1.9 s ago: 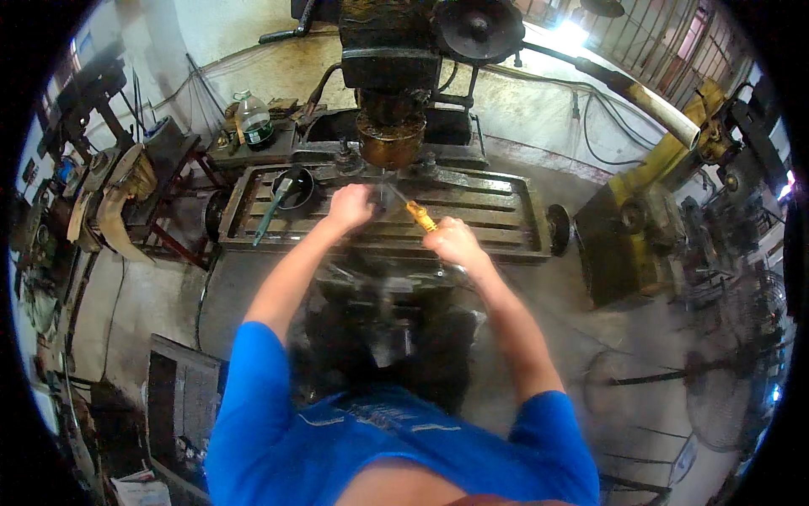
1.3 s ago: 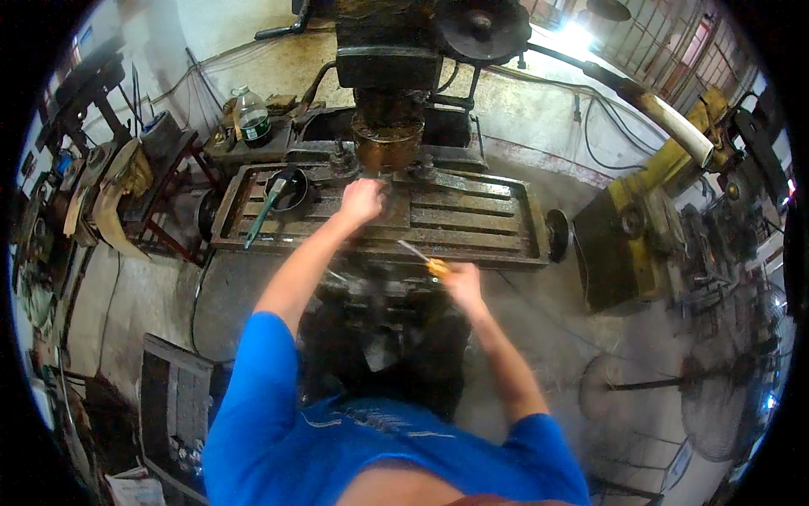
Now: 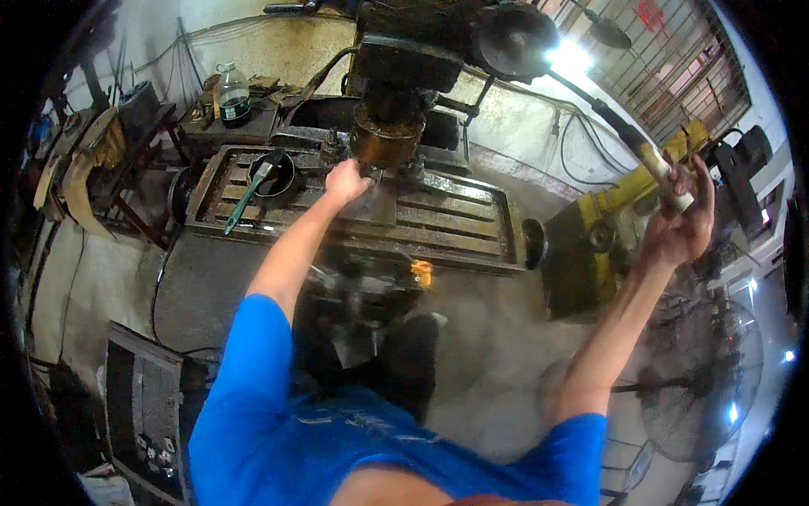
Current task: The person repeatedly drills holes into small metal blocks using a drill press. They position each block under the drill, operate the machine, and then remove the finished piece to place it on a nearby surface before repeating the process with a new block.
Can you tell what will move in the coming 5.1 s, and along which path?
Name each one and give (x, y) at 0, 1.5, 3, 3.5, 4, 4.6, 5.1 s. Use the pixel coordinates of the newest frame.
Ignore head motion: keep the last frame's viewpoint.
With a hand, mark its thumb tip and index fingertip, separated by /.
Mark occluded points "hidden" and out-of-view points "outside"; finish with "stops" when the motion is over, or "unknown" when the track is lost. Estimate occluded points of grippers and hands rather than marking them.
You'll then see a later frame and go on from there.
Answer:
yellow air blow gun: (421, 272) (421, 272) (421, 272) (421, 272) (421, 272) (421, 272) (459, 255)
drill press feed lever with white grip: (642, 149) (597, 179) (581, 186) (601, 180) (654, 146) (653, 127) (653, 127)
small metal block: (368, 173) (364, 175) (126, 321) (154, 442) (134, 402) (112, 338) (161, 305)
left hand: (371, 183)/(356, 171) (366, 185)/(354, 176) (134, 316)/(126, 305) (170, 445)/(157, 439) (174, 442)/(167, 443) (109, 342)/(107, 333) (155, 306)/(153, 294)
right hand: (708, 210)/(686, 159) (627, 242)/(617, 224) (601, 236)/(600, 224) (642, 221)/(629, 202) (694, 183)/(683, 159) (473, 275)/(470, 267) (450, 276)/(448, 268)

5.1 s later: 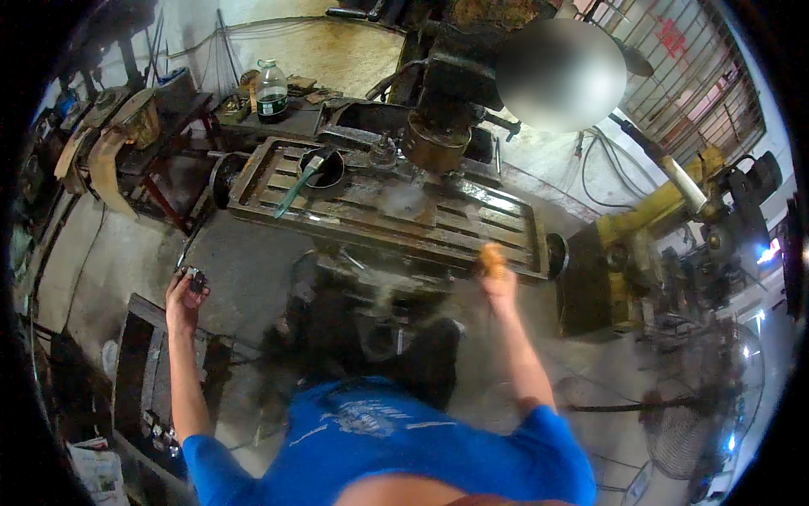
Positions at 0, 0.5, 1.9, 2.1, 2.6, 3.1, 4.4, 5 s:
yellow air blow gun: (492, 261) (407, 380) (430, 245) (436, 206) (340, 322) (341, 312) (481, 267) (451, 272)
small metal block: (195, 278) (183, 280) (243, 284) (245, 276) (282, 276) (286, 272) (401, 195) (412, 182)
left hand: (189, 278)/(188, 266) (184, 286)/(181, 272) (247, 293)/(244, 275) (245, 288)/(243, 271) (271, 276)/(279, 274) (282, 271)/(291, 270) (404, 204)/(386, 194) (422, 191)/(400, 190)
right hand: (481, 280)/(480, 273) (438, 389)/(401, 386) (436, 272)/(447, 270) (439, 227)/(450, 228) (365, 347)/(371, 344) (367, 338)/(374, 338) (475, 295)/(466, 285) (467, 295)/(466, 285)

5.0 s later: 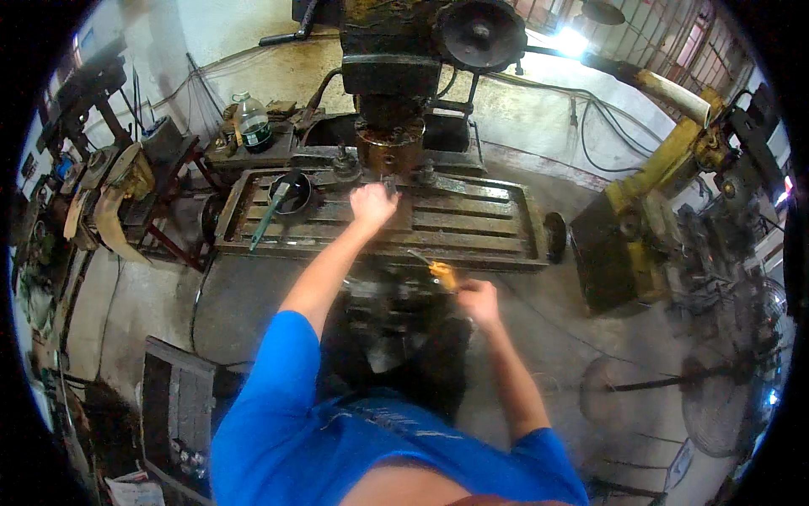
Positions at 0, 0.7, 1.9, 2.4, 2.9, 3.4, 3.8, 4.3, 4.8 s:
drill press feed lever with white grip: (647, 81) (657, 87) (595, 156) (594, 164) (585, 173) (578, 178) (581, 167) (631, 144) (668, 96)
small metal block: (389, 187) (393, 181) (388, 184) (371, 186) (310, 241) (261, 266) (187, 305) (190, 435) (211, 426)
left hand: (400, 195)/(378, 197) (390, 192)/(376, 182) (389, 193)/(372, 187) (377, 194)/(370, 183) (315, 251)/(313, 236) (267, 276)/(265, 259) (196, 315)/(194, 301) (198, 436)/(189, 430) (212, 429)/(206, 423)
right hand: (463, 295)/(463, 284) (728, 138)/(696, 77) (631, 225)/(625, 197) (625, 230)/(614, 203) (602, 241)/(597, 218) (594, 242)/(589, 226) (601, 230)/(600, 204) (657, 177)/(652, 158) (696, 126)/(693, 106)

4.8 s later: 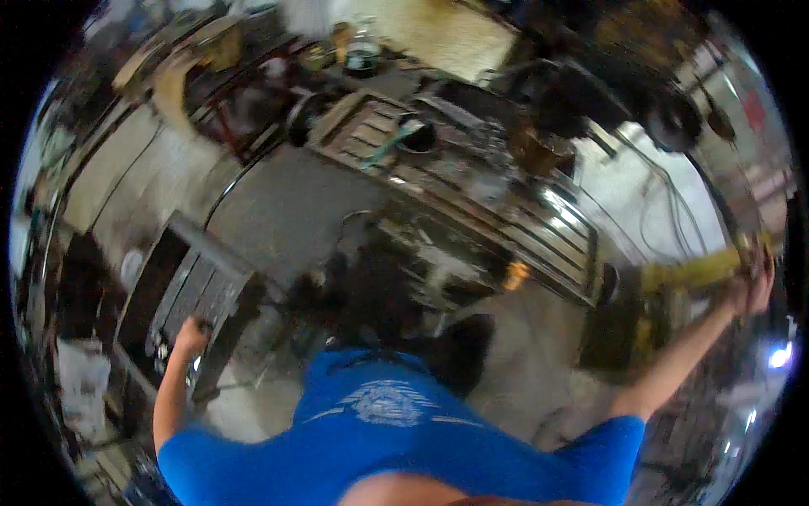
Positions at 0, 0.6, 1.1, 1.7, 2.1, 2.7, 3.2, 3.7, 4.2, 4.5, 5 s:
yellow air blow gun: (516, 273) (516, 273) (520, 273) (392, 333) (389, 285) (374, 287) (414, 285) (518, 204) (498, 291) (528, 250) (520, 245)
small metal block: (206, 328) (193, 320) (200, 248) (310, 232) (300, 230) (311, 241) (320, 242) (336, 238) (442, 210) (483, 180) (480, 180)
left hand: (206, 330)/(201, 322) (191, 310)/(193, 314) (183, 242)/(198, 243) (300, 220)/(310, 220) (306, 239)/(301, 216) (303, 233)/(314, 235) (313, 229)/(325, 236) (341, 237)/(342, 233) (447, 222)/(447, 196) (486, 194)/(476, 172) (481, 192)/(468, 178)
right hand: (752, 267)/(757, 251) (608, 308)/(605, 295) (511, 286)/(515, 273) (419, 369)/(378, 343) (410, 314)/(409, 301) (398, 315)/(407, 310) (435, 319)/(441, 316) (515, 226)/(519, 227) (505, 323)/(505, 330) (526, 278)/(526, 282) (523, 274)/(522, 281)

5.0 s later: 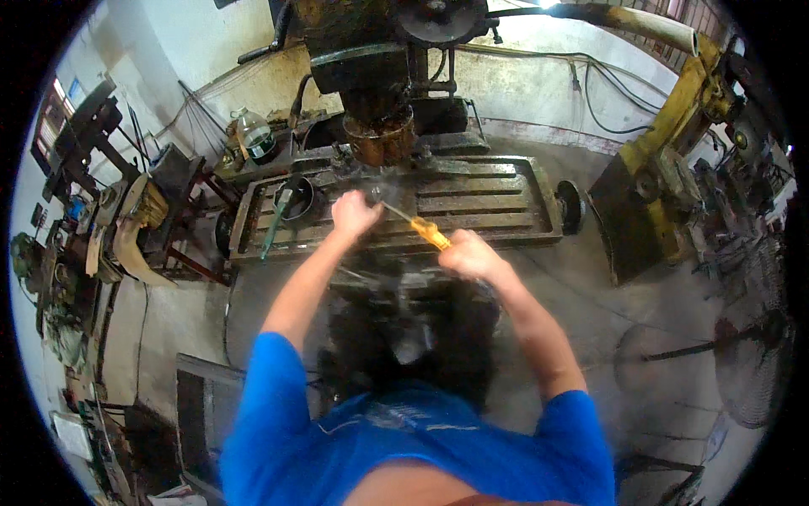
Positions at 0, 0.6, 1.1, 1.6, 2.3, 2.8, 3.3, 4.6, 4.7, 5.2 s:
yellow air blow gun: (429, 233) (454, 240) (457, 258) stops
drill press feed lever with white grip: (626, 19) (626, 19) (626, 19) (590, 95) (583, 119) (591, 109) (594, 112) (577, 133) stops
green-handled brush: (276, 223) (276, 223) (276, 223) (276, 223) (276, 223) (280, 211) (305, 222) (358, 206) (360, 211) (373, 208)
small metal block: (375, 195) (389, 175) (389, 172) (391, 175) (391, 174) hidden hidden hidden hidden hidden
left hand: (382, 204)/(366, 200) (400, 183)/(376, 187) (392, 182)/(377, 176) (391, 183)/(378, 179) (393, 184)/(378, 179) (288, 218)/(278, 192) (300, 224)/(303, 222) (354, 220)/(351, 212) (354, 227)/(350, 216) (357, 232)/(358, 214)
right hand: (449, 258)/(455, 263) (462, 258)/(467, 257) (574, 187)/(565, 164) (668, 167)/(652, 143) (630, 173)/(630, 175) (640, 163)/(636, 167) (632, 165)/(633, 170) (606, 188)/(607, 193) (601, 196)/(601, 197) (603, 188)/(603, 192)

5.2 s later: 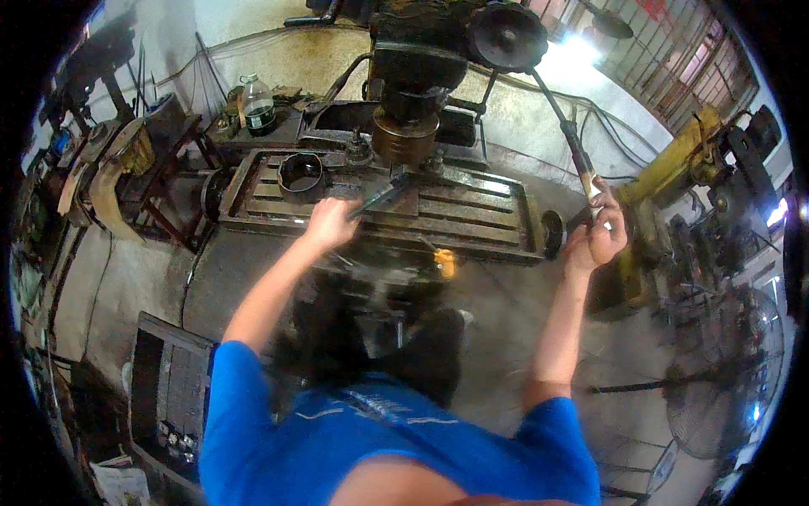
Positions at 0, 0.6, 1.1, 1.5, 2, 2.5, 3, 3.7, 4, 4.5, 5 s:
yellow air blow gun: (444, 262) (444, 262) (444, 262) (444, 262) (444, 262) (446, 263) (396, 316) (413, 197) (409, 234) (344, 312) (336, 319)
drill press feed lever with white grip: (585, 172) (609, 156) (645, 119) (649, 105) (654, 88) (658, 71) (658, 71) (658, 71) (658, 71) hidden hidden
green-handled brush: (377, 199) (373, 190) (377, 186) (356, 186) (291, 173) (289, 188) stops
small metal block: hidden hidden hidden hidden hidden (315, 224) (363, 270) (341, 257) (343, 256) (300, 260) (166, 428)
left hand: (357, 219)/(361, 202) (351, 209)/(363, 192) (353, 205)/(369, 187) (337, 209)/(350, 187) (282, 201)/(286, 176) (318, 238)/(321, 217) (363, 257)/(369, 248) (333, 253)/(337, 243) (332, 246)/(340, 243) (297, 259)/(302, 251) (164, 420)/(157, 425)
right hand: (597, 220)/(596, 223) (630, 191)/(624, 193) (685, 118)/(666, 123) (697, 63)/(689, 71) (479, 284)/(478, 271) (448, 278)/(447, 268) (415, 341)/(421, 336) (424, 219)/(436, 215) (428, 259)/(437, 257) (383, 324)/(386, 323) (378, 328)/(369, 324)

